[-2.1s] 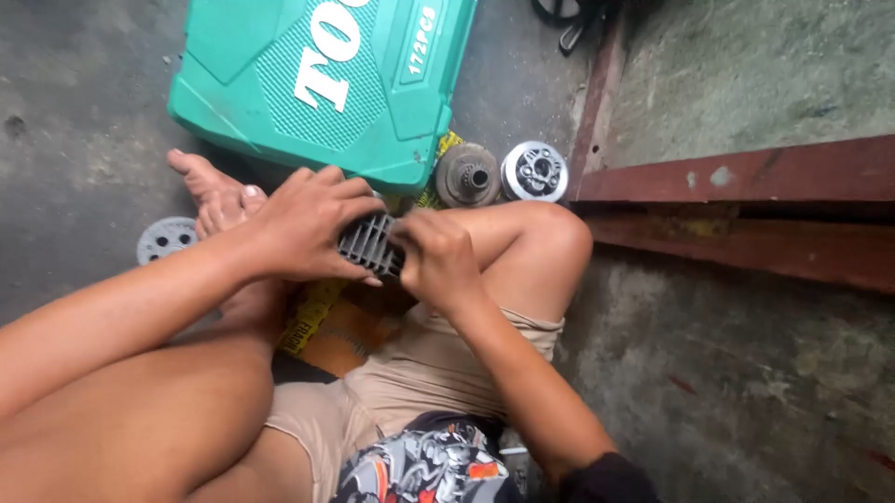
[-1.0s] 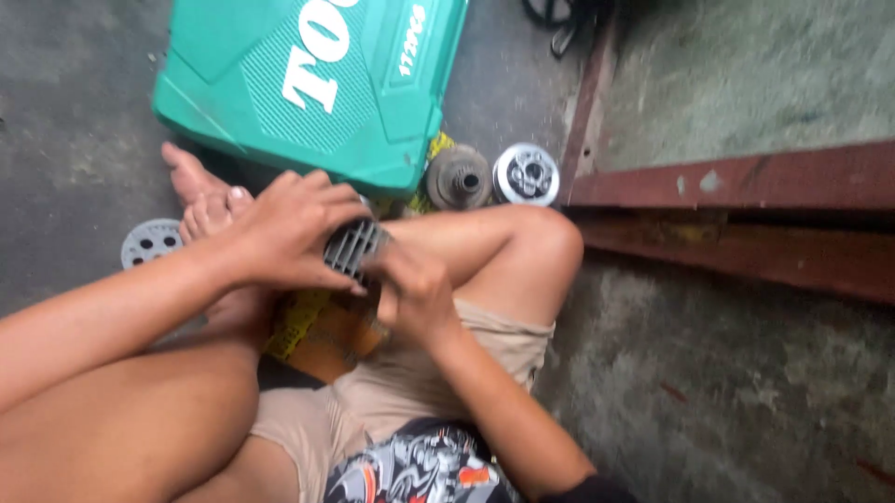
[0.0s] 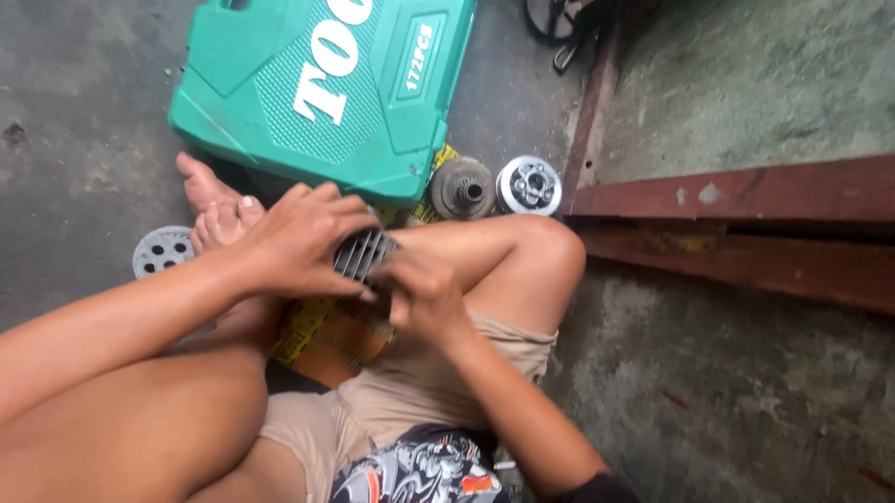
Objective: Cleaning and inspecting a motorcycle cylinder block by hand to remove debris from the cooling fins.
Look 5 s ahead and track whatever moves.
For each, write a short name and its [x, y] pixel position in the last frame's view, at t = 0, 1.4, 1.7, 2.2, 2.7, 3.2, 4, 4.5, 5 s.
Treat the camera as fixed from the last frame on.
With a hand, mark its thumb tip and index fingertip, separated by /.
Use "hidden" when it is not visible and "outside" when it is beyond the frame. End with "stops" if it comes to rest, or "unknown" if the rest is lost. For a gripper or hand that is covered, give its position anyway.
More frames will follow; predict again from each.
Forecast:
folded dark gray sandpaper: hidden hidden hidden hidden [429, 278] [432, 281] [433, 272] [426, 269] [404, 259]
left hand: [364, 302]/[374, 225] [362, 302]/[367, 226] [354, 296]/[366, 223] [362, 307]/[371, 227] [356, 314]/[370, 234] [364, 306]/[371, 228] [374, 299]/[377, 223] [381, 283]/[382, 235] [381, 267]/[377, 247]
right hand: [384, 277]/[374, 278] [389, 258]/[373, 266] [384, 279]/[366, 279] [396, 247]/[381, 250] [426, 271]/[422, 268] [438, 269]/[430, 265] [421, 280]/[429, 259] [416, 267]/[417, 257] [404, 256]/[399, 258]

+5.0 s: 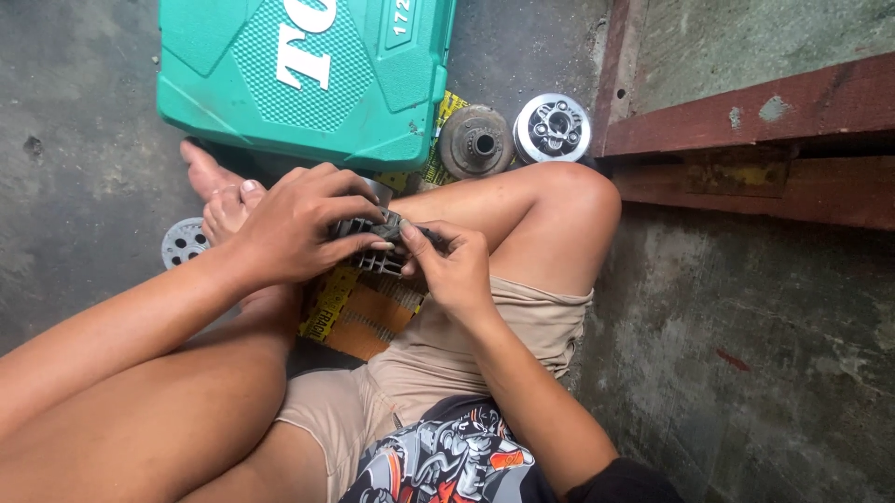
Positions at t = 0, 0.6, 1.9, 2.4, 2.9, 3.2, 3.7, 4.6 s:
finned motorcycle cylinder block: [361, 240] [359, 242] [365, 243] [360, 235] [351, 225] [348, 234] [372, 248] [371, 249]
folded dark gray sandpaper: [408, 231] [400, 235] [406, 218] [432, 214] [434, 237] [439, 243] [456, 235] [452, 246]
left hand: [381, 243]/[375, 221] [374, 221]/[361, 225] [370, 211]/[363, 214] [369, 295]/[364, 189] [322, 273]/[331, 172] [324, 280]/[320, 178] [335, 284]/[339, 201] [339, 279]/[342, 195]
right hand: [407, 227]/[403, 229] [414, 224]/[402, 239] [403, 221]/[393, 206] [420, 209]/[413, 202] [428, 234]/[422, 229] [426, 238]/[421, 233] [444, 229]/[437, 226] [436, 247]/[436, 232]

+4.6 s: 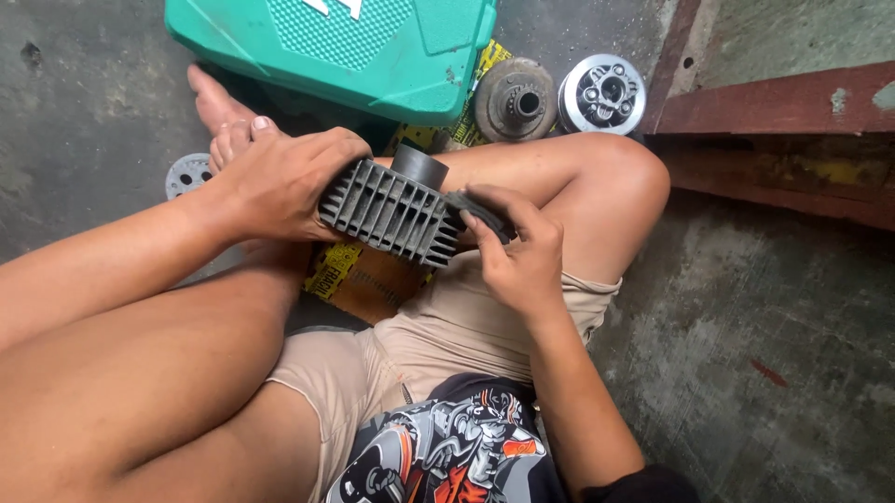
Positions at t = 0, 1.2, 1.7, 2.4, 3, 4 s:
folded dark gray sandpaper: [481, 215] [433, 237] [472, 238] [457, 218] [458, 214] [406, 238]
right hand: [464, 215]/[466, 197] [442, 228]/[422, 237] [453, 236]/[454, 227] [445, 206]/[432, 204] [447, 212]/[429, 206] [424, 215]/[400, 227]

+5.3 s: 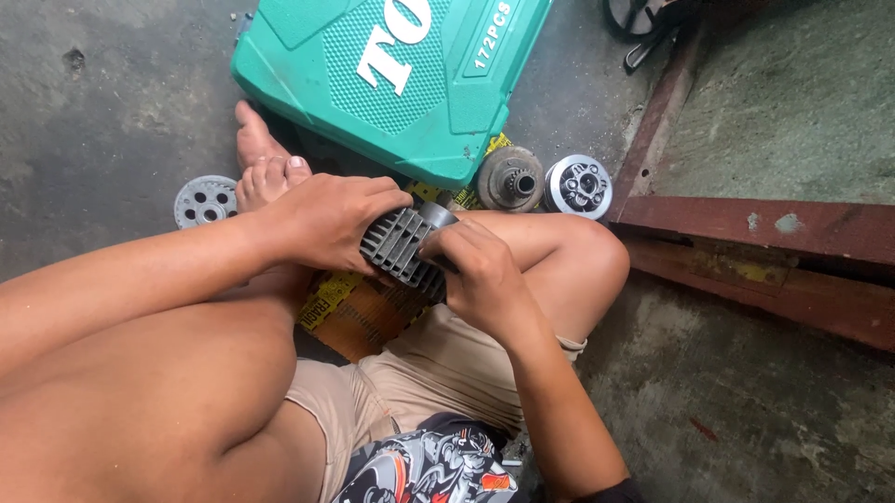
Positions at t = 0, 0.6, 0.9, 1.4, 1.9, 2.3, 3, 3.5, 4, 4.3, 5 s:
folded dark gray sandpaper: [438, 263] hidden hidden hidden hidden hidden hidden hidden hidden [471, 240] [447, 249]
right hand: [441, 251]/[421, 256] [435, 264]/[417, 275] [442, 249]/[432, 262] [438, 267]/[425, 272] [450, 245]/[434, 252] [437, 253]/[424, 263] [425, 273]/[412, 278] [408, 270]/[410, 279] [429, 272]/[417, 269] [456, 232]/[456, 232] [446, 236]/[432, 242]

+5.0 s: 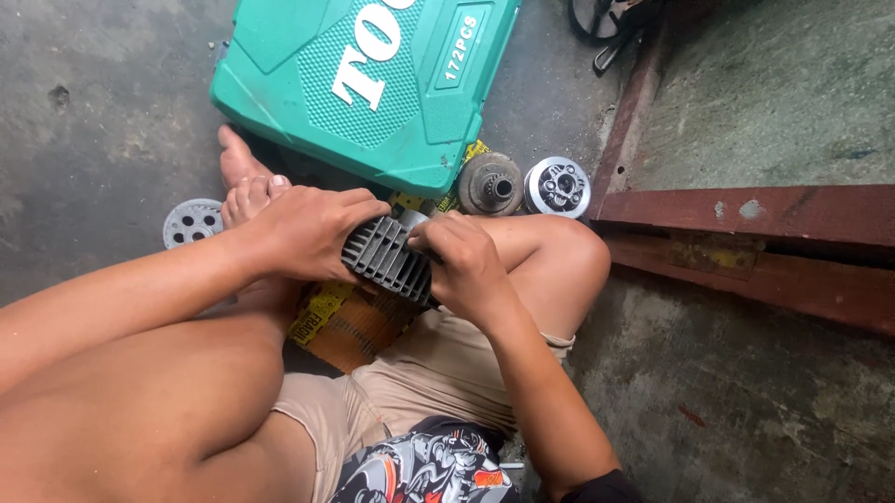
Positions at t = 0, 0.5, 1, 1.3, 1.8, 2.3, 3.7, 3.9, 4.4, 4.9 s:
finned motorcycle cylinder block: [392, 256] [391, 254] [391, 251] [390, 253] [391, 251] [392, 254] [389, 254] [377, 237] [382, 255] [392, 255]
right hand: [427, 241]/[413, 247] [426, 234]/[421, 240] [427, 243]/[420, 247] [425, 247]/[416, 251] [417, 244]/[417, 245] [409, 244]/[411, 247] [404, 216]/[379, 222] [374, 249]/[363, 264] [392, 223]/[368, 238] [394, 214]/[389, 238]

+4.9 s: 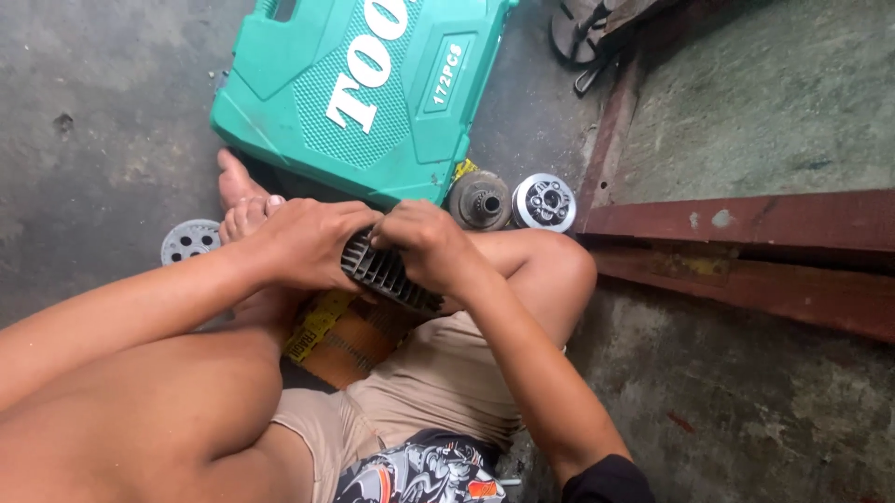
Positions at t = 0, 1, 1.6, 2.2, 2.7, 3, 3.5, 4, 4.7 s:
finned motorcycle cylinder block: [389, 270] [365, 264] [389, 270] [368, 262] [382, 271] [366, 266] [382, 272] stops
right hand: [392, 229]/[387, 251] [383, 267]/[371, 282] [398, 240]/[383, 258] [358, 276]/[362, 278] [374, 262]/[372, 269] [357, 291]/[363, 280] [393, 254]/[376, 266] [398, 241]/[389, 254] [387, 248]/[377, 256]

